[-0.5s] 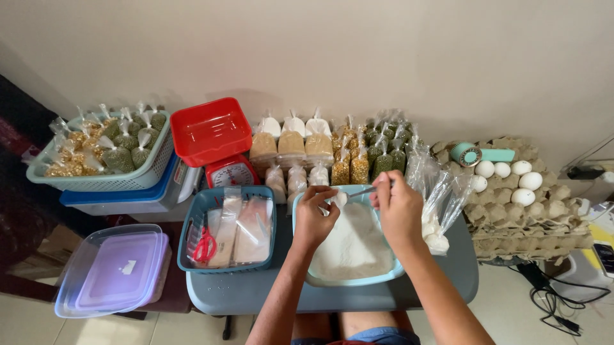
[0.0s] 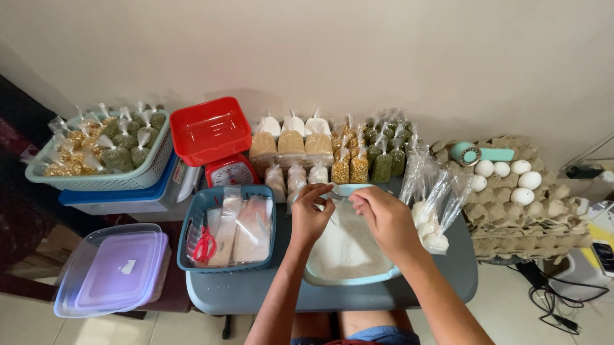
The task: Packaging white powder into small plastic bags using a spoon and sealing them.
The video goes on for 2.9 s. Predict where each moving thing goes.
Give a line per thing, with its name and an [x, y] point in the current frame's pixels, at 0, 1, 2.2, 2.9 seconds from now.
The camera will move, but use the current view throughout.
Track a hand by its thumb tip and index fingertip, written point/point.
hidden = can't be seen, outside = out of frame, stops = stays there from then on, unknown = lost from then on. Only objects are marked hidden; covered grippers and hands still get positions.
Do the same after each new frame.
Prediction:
metal spoon: [343, 197] [377, 212] [378, 211] [387, 198]
right hand: [354, 197]/[351, 202] [397, 207]/[386, 209] [412, 208]/[396, 209] [442, 193]/[422, 196]

